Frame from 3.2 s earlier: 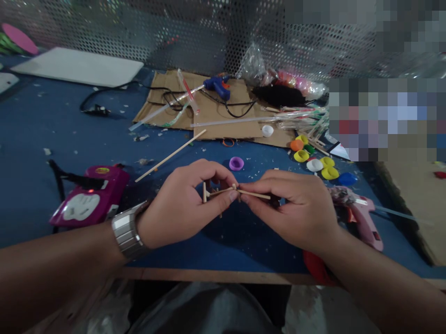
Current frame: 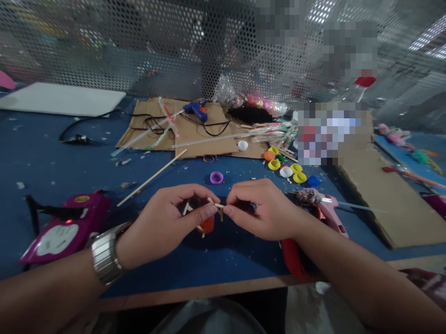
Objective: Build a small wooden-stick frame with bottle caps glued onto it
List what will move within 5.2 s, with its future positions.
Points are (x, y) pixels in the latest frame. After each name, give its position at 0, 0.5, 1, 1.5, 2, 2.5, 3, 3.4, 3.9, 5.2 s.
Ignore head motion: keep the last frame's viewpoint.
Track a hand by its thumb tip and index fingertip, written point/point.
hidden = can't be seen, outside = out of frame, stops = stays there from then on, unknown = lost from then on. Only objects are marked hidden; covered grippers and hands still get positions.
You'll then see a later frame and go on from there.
left hand: (219, 205)/(217, 208) (216, 199)/(214, 203) (215, 202)/(214, 203) (217, 202)/(214, 201) (215, 202)/(218, 196) (213, 205)/(221, 200) (216, 211)/(222, 202) (219, 209)/(221, 204) (219, 212)/(221, 206) (214, 209)/(220, 211)
right hand: (225, 211)/(235, 217) (220, 210)/(231, 216) (220, 212)/(233, 218) (221, 211)/(235, 219) (226, 215)/(243, 222) (226, 216)/(242, 224) (225, 215)/(241, 223) (225, 215)/(240, 224) (227, 214)/(243, 224) (224, 219)/(243, 226)

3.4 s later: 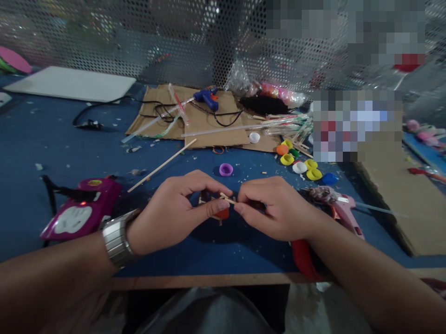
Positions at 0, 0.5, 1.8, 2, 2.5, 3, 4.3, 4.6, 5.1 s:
wooden stick frame with orange cap: (216, 203) (215, 203) (212, 205) (213, 204) (214, 203) (213, 204) (232, 276) (227, 299) (229, 263)
short wooden stick: (233, 202) (234, 203) (234, 206) (234, 205) (235, 205) (235, 206) (238, 315) outside (244, 311)
medium-length wooden stick: hidden hidden hidden hidden hidden hidden (170, 209) (173, 211) (184, 178)
left hand: (228, 201)/(230, 196) (229, 203)/(231, 198) (224, 200)/(230, 203) (225, 201)/(233, 200) (223, 200)/(227, 197) (224, 201)/(231, 201) (242, 270)/(242, 298) (239, 313)/outside (243, 273)/(239, 285)
right hand: (235, 207)/(250, 216) (237, 206)/(254, 217) (233, 211)/(253, 219) (234, 211)/(253, 220) (236, 212)/(255, 219) (237, 213)/(257, 220) (169, 169)/(166, 166) (183, 217)/(185, 207) (192, 187)/(195, 187)

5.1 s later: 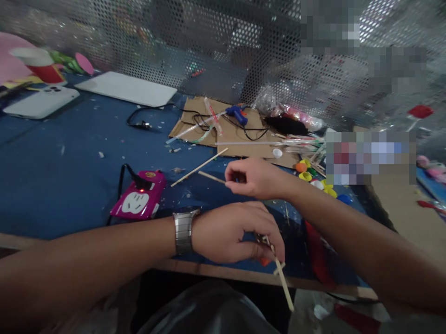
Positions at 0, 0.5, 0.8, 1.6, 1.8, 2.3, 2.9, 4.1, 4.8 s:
wooden stick frame with orange cap: (269, 252) (255, 203) (258, 204) (258, 207) (258, 207) (254, 209) (257, 215) (253, 212) (253, 211)
short wooden stick: (286, 289) (272, 215) (276, 216) (283, 214) (283, 212) (276, 217) (279, 228) stops
medium-length wooden stick: (217, 179) (296, 198) (286, 209) (285, 208) (285, 208) (278, 219) (286, 225) (285, 222) (284, 221)
left hand: (282, 261)/(280, 269) (257, 198)/(265, 204) (262, 202)/(270, 206) (267, 207)/(277, 208) (267, 207)/(276, 210) (264, 209)/(271, 213) (268, 218)/(277, 224) (264, 215)/(272, 218) (266, 216)/(271, 216)
right hand: (227, 187)/(230, 187) (312, 207)/(294, 193) (303, 214)/(287, 211) (303, 205)/(289, 206) (302, 206)/(288, 207) (282, 219)/(266, 208) (274, 235)/(278, 226) (272, 227)/(280, 221) (271, 226)/(282, 219)

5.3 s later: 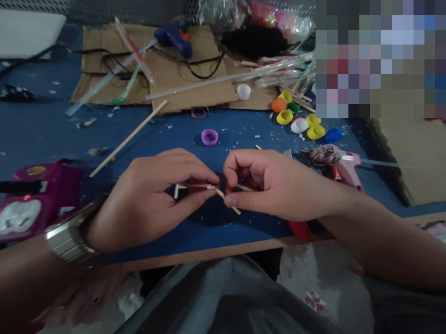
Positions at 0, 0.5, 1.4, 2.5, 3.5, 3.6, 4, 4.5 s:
short wooden stick: (231, 203) (230, 208) (231, 208) (234, 202) (220, 173) (220, 173) (217, 177) (213, 179)
medium-length wooden stick: (246, 187) (247, 187) (246, 177) (239, 189) (231, 174) (230, 174) hidden hidden
left hand: (215, 191)/(220, 186) (214, 193)/(223, 196) (214, 192)/(224, 198) (214, 194)/(222, 195) (214, 182)/(208, 181) (213, 180)/(208, 177) (212, 180)/(207, 179) (212, 182)/(209, 180)
right hand: (223, 205)/(236, 191) (225, 216)/(239, 186) (235, 194)/(240, 182) (237, 192)/(255, 187) (229, 174)/(215, 169) (228, 173)/(215, 170) (225, 177)/(214, 172) (229, 178)/(221, 184)

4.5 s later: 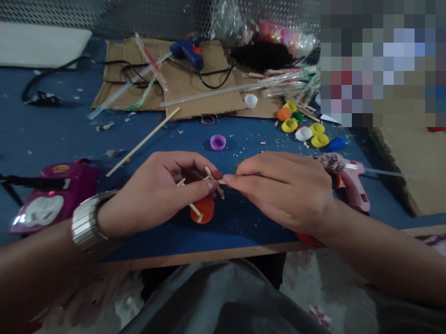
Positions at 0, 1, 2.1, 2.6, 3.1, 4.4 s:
wooden stick frame with orange cap: (201, 196) (205, 186) (203, 188) (202, 188) (202, 187) (204, 195)
short wooden stick: (223, 181) (227, 182) (226, 186) (226, 187) (237, 186) (237, 197)
medium-length wooden stick: hidden hidden hidden hidden (243, 179) (250, 185)
left hand: (221, 184)/(219, 183) (220, 182)/(223, 185) (219, 186)/(224, 193) (219, 186)/(224, 190) (221, 185)/(226, 186) (222, 192)/(230, 191)
right hand: (239, 181)/(230, 187) (241, 176)/(235, 187) (238, 188)/(228, 187) (237, 185)/(231, 188) (255, 183)/(234, 162) (248, 214)/(246, 195)

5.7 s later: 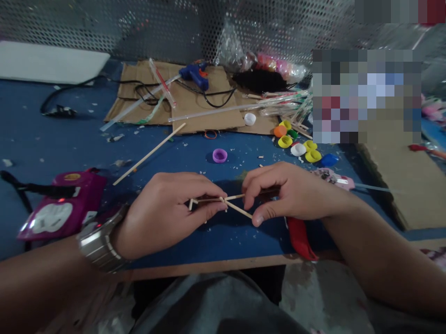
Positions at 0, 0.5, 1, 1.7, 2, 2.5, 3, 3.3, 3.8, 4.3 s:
wooden stick frame with orange cap: (207, 201) (207, 200) (206, 200) (206, 199) (205, 196) (204, 196) (214, 197) (210, 185) (192, 167) (204, 173)
short wooden stick: (240, 210) (240, 208) (240, 207) (246, 223) stops
medium-length wooden stick: (247, 195) (247, 194) (249, 193) (248, 188) (249, 187) (248, 184) (246, 175) (244, 176) (241, 178) (239, 185)
left hand: (227, 203)/(227, 202) (226, 200)/(229, 202) (226, 201)/(227, 202) (223, 198)/(224, 201) (222, 195)/(222, 198) (220, 195)/(221, 195) (223, 192)/(223, 194) (215, 179)/(220, 182) (199, 171)/(204, 172) (202, 173)/(212, 161)
right hand: (248, 229)/(246, 213) (247, 224)/(246, 210) (248, 224)/(252, 205) (246, 180)/(251, 183) (246, 188)/(245, 184) (247, 183)/(244, 181) (248, 173)/(242, 173) (247, 176)/(240, 176) (249, 179)/(238, 178) (250, 185)/(235, 185)

